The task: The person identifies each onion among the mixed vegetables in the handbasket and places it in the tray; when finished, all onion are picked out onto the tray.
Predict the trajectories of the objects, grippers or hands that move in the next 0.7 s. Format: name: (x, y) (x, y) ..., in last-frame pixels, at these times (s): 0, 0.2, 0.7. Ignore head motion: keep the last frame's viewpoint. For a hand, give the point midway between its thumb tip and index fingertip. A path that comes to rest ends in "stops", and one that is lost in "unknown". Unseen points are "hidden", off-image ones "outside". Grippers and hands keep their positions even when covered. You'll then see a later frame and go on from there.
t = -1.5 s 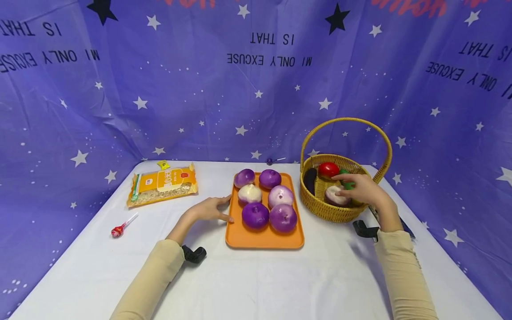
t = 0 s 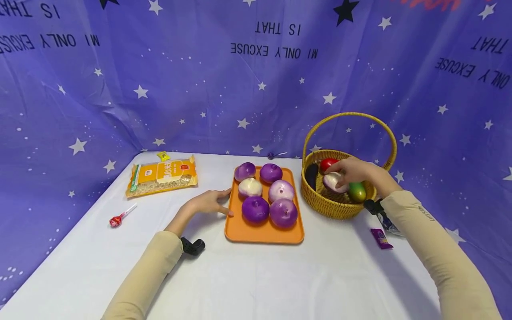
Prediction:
pale white-purple onion: (334, 181) (331, 176) (313, 184)
right hand: (330, 181) (327, 176) (313, 182)

